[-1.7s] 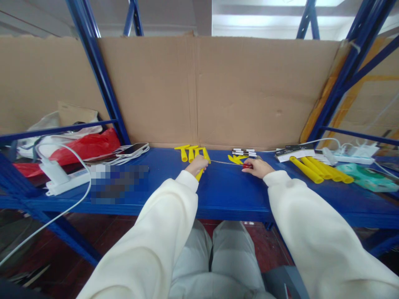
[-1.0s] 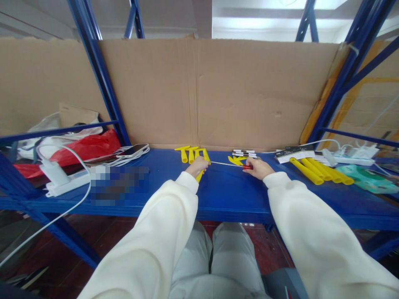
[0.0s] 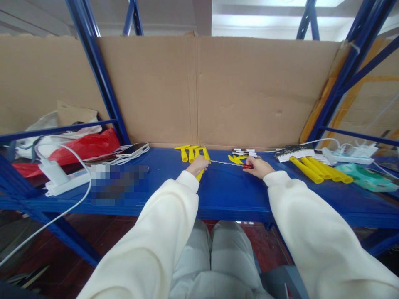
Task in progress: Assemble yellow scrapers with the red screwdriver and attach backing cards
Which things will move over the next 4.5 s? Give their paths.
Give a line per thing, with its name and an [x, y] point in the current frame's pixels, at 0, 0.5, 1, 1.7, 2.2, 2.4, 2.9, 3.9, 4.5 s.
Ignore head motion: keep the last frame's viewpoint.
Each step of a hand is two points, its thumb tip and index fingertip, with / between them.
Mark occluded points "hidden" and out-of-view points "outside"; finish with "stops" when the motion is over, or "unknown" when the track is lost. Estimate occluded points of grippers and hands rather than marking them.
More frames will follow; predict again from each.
left hand: [209, 164]/[211, 163] [209, 163]/[211, 163] [209, 164]/[211, 163] [209, 164]/[211, 163] [208, 164]/[211, 162] [208, 163]/[210, 162] [212, 166]/[214, 160] [209, 168]/[220, 159] [210, 168]/[218, 158]
right hand: [243, 168]/[246, 165] [243, 168]/[245, 166] [242, 168]/[245, 169] [243, 168]/[245, 169] [243, 168]/[245, 166] [242, 168]/[245, 166] [245, 168]/[247, 166] [248, 169]/[249, 167] [250, 163]/[246, 163]

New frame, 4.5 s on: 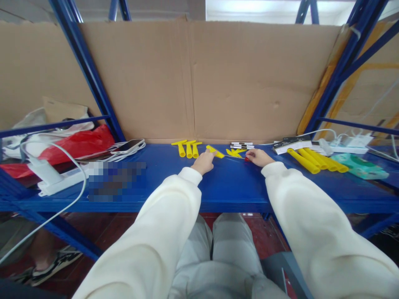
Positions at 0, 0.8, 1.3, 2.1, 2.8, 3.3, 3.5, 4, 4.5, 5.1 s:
red-handled screwdriver: [242, 159] [250, 160] stops
left hand: [208, 162]/[216, 152] [210, 164]/[221, 155] [210, 163]/[220, 155] [210, 163]/[220, 155] [210, 161]/[221, 154] [211, 160]/[222, 153] [211, 160]/[221, 152] [212, 160]/[221, 152] [212, 163]/[224, 155] [217, 155]/[214, 141]

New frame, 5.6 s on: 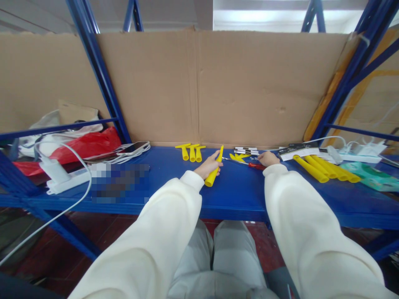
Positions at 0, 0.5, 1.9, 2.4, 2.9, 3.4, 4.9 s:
left hand: [223, 165]/[219, 150] [222, 164]/[218, 149] [224, 163]/[219, 149] [226, 164]/[228, 153] [228, 166]/[229, 153] [228, 165]/[230, 153] [216, 161]/[211, 148]

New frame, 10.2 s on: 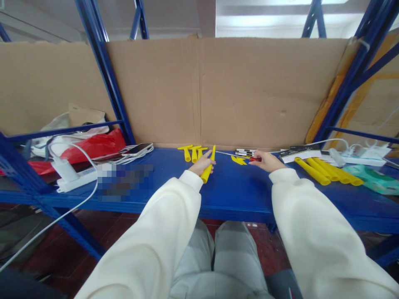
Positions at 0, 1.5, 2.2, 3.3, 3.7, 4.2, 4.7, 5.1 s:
right hand: [249, 162]/[254, 162] [243, 164]/[251, 162] [243, 164]/[248, 166] stops

